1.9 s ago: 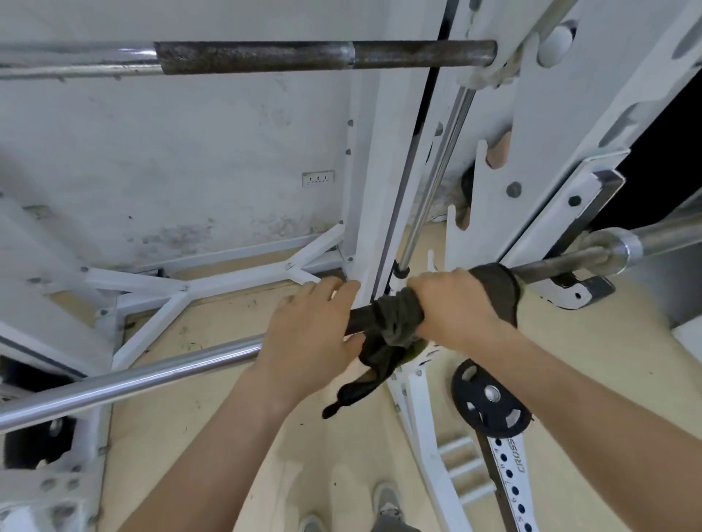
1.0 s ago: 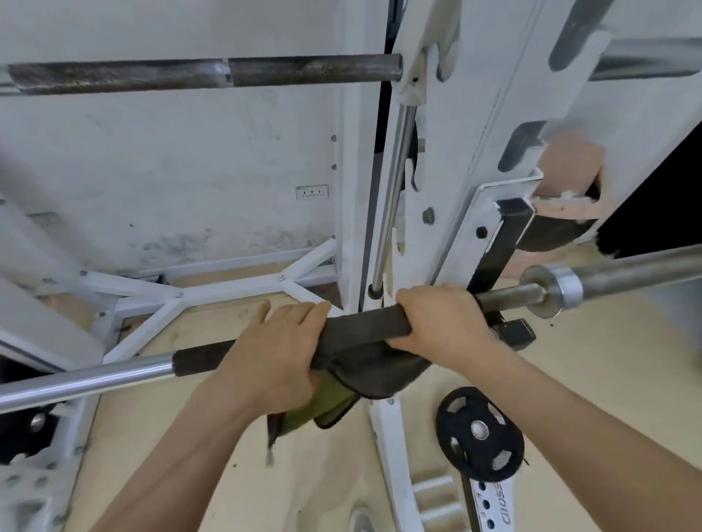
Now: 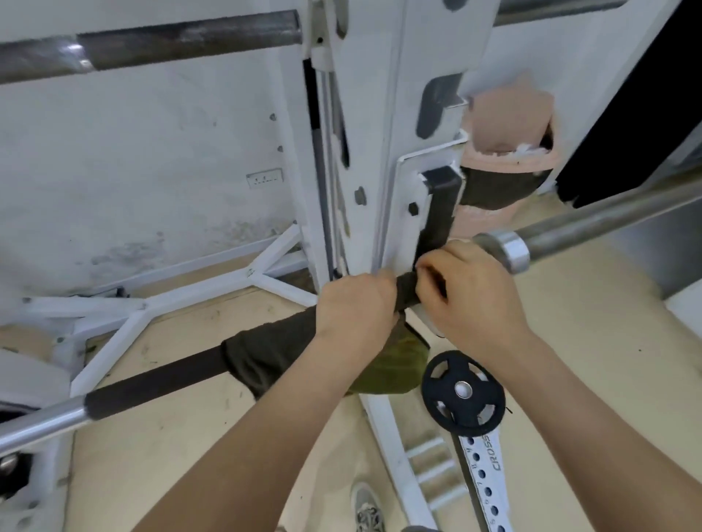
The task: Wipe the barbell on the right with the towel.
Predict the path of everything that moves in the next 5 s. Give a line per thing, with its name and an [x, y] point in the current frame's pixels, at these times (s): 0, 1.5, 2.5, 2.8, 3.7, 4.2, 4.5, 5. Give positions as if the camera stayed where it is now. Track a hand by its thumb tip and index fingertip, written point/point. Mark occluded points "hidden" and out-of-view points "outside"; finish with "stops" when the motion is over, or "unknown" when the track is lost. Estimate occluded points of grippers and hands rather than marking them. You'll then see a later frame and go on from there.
dark gray and olive green towel: [302, 346] [275, 356] [171, 399] [185, 395] [326, 359] [307, 362] [250, 389] [162, 448]
left hand: [393, 292]/[380, 285] [238, 334]/[235, 321] [150, 337]/[130, 393] [317, 307]/[293, 302] [306, 340]/[299, 318] [287, 335]/[273, 334] [219, 350]/[244, 340] [50, 401]/[74, 363]
right hand: [423, 270]/[422, 271] [424, 261]/[447, 280] [207, 351]/[188, 328] [332, 302]/[309, 274] [372, 341]/[369, 304] [334, 312]/[343, 301] [256, 337]/[257, 334] [88, 428]/[132, 384]

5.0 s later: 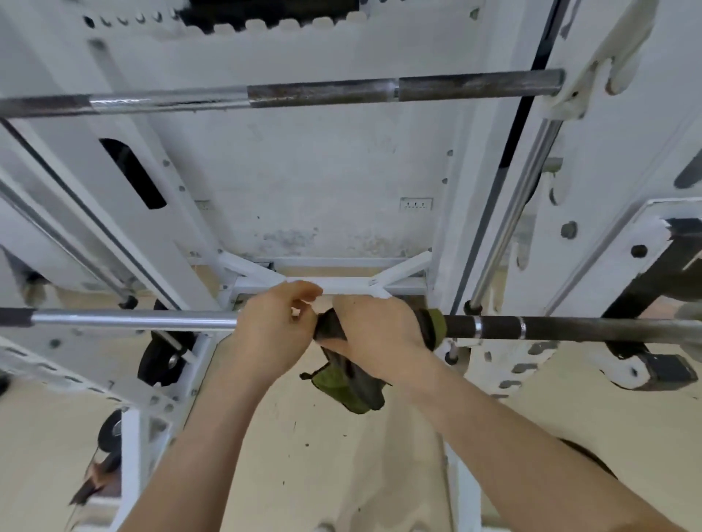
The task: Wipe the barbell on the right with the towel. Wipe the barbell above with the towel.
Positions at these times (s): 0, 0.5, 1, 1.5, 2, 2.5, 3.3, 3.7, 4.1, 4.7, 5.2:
dark gray and olive green towel: [351, 373] [517, 360] [583, 383] [600, 375] [496, 374] [356, 363] [187, 450] [79, 374] [12, 309] [198, 26] [310, 158]
left hand: [306, 306]/[322, 288] [462, 352]/[455, 323] [610, 321]/[595, 299] [627, 311]/[578, 320] [508, 315]/[482, 316] [332, 411]/[367, 383] [141, 402]/[212, 371] outside outside outside [168, 51]/[184, 59]
right hand: [315, 335]/[342, 319] [540, 356]/[524, 314] [593, 441]/[570, 384] [655, 351]/[640, 330] [593, 355]/[591, 327] [390, 367]/[387, 362] [130, 323]/[139, 324] [85, 124]/[91, 68] [83, 229]/[63, 170] outside [247, 132]/[254, 71]

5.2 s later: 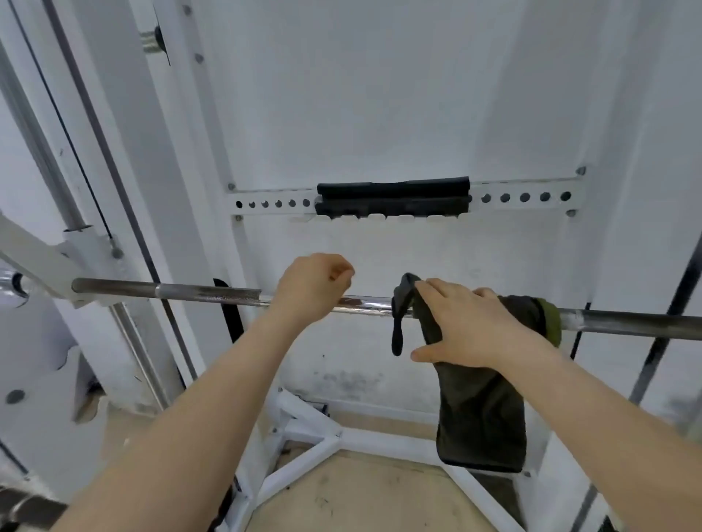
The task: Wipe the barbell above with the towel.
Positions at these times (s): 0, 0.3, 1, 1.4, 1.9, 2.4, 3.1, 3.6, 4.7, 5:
dark gray and olive green towel: [480, 384] [465, 396] [417, 345] [353, 380] [291, 354] [300, 330] [183, 337] [204, 360] [195, 350] [214, 342]
left hand: [346, 270]/[355, 273] [245, 317]/[273, 286] [256, 311]/[271, 293] [347, 349]/[349, 298] [287, 305]/[277, 300] [384, 323]/[373, 314] [212, 299]/[227, 280] [251, 296]/[246, 290] [232, 269]/[231, 287] [244, 265]/[256, 254]
right hand: [411, 348]/[417, 286] [410, 312]/[416, 297] [340, 306]/[349, 295] [350, 332]/[370, 283] [320, 310]/[322, 267] [387, 318]/[367, 272] [229, 322]/[232, 303] [240, 328]/[241, 337] [269, 303]/[275, 303] [269, 302]/[274, 305]

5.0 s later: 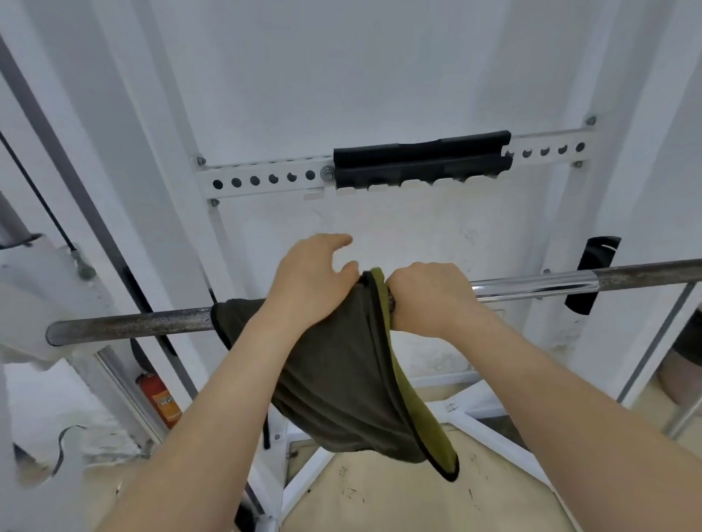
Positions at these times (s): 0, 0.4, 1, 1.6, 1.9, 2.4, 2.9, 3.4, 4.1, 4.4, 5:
dark gray and olive green towel: [335, 373] [341, 367] [217, 376] [311, 375] [131, 383] [166, 398] [315, 333] [425, 376] [458, 319] [477, 347] outside
left hand: [354, 260]/[355, 242] [369, 306]/[364, 306] [245, 314]/[227, 319] [309, 301]/[300, 299] [180, 316]/[157, 322] [202, 325]/[175, 324] [415, 291]/[402, 286] [404, 302]/[410, 273] [320, 280]/[307, 319] [425, 297]/[419, 294] [699, 300]/[698, 259]
right hand: [387, 304]/[406, 307] [406, 300]/[409, 305] [400, 300]/[405, 300] [402, 307]/[403, 298] [305, 317]/[314, 303] [273, 320]/[261, 281] [446, 279]/[431, 274] [410, 326]/[419, 267] [357, 287]/[380, 308] [456, 270]/[478, 286] outside

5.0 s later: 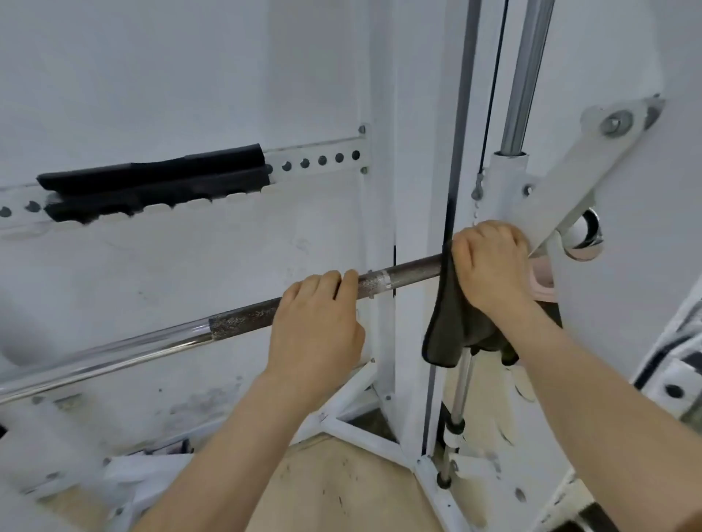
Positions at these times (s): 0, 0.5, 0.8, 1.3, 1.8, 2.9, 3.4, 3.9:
dark gray and olive green towel: [455, 313] [443, 323] [463, 296] [442, 279] [549, 350] outside [626, 240] [651, 173]
left hand: [341, 324]/[343, 280] [368, 310]/[367, 269] [365, 324]/[369, 271] [383, 314]/[380, 260] [492, 328]/[499, 264] outside [685, 271]/[651, 232] [675, 259]/[676, 213]
right hand: [467, 234]/[466, 258] [473, 268]/[479, 236] [508, 263]/[477, 286] [484, 241]/[463, 258] [583, 291]/[562, 309] outside [583, 186]/[591, 215] [639, 136]/[650, 167]

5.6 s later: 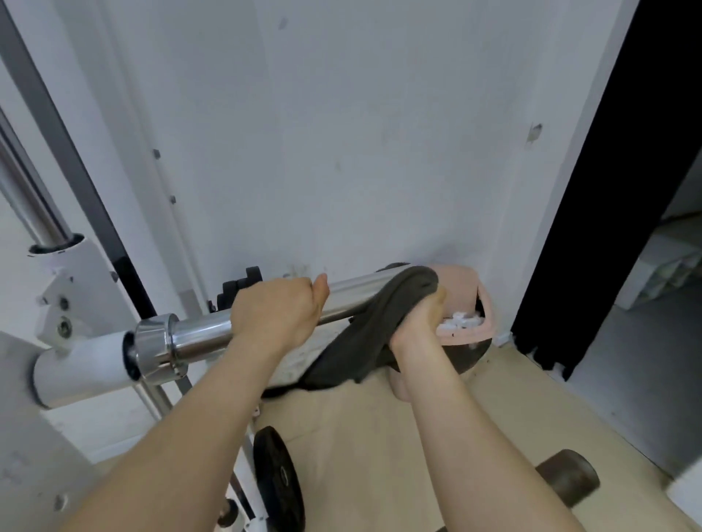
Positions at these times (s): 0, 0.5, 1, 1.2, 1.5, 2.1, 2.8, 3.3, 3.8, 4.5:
dark gray and olive green towel: [371, 329] [363, 329] [351, 331] [281, 430] [219, 394] [178, 424] [360, 337] [280, 380] [391, 323] [291, 383]
left hand: [319, 278]/[299, 307] [328, 290]/[332, 290] [189, 329]/[195, 296] [186, 348]/[199, 315] [250, 393]/[202, 350] [136, 286]/[96, 242] [328, 324]/[329, 256] [242, 358]/[246, 298] [249, 365]/[258, 296] [216, 382]/[219, 312]
right hand: [429, 284]/[420, 282] [380, 317]/[366, 314] [339, 289]/[330, 310] [178, 347]/[158, 351] [176, 369]/[190, 374] [140, 316]/[134, 291] [367, 264]/[366, 265] [258, 361]/[245, 290] [381, 317]/[375, 258] [312, 351]/[300, 325]

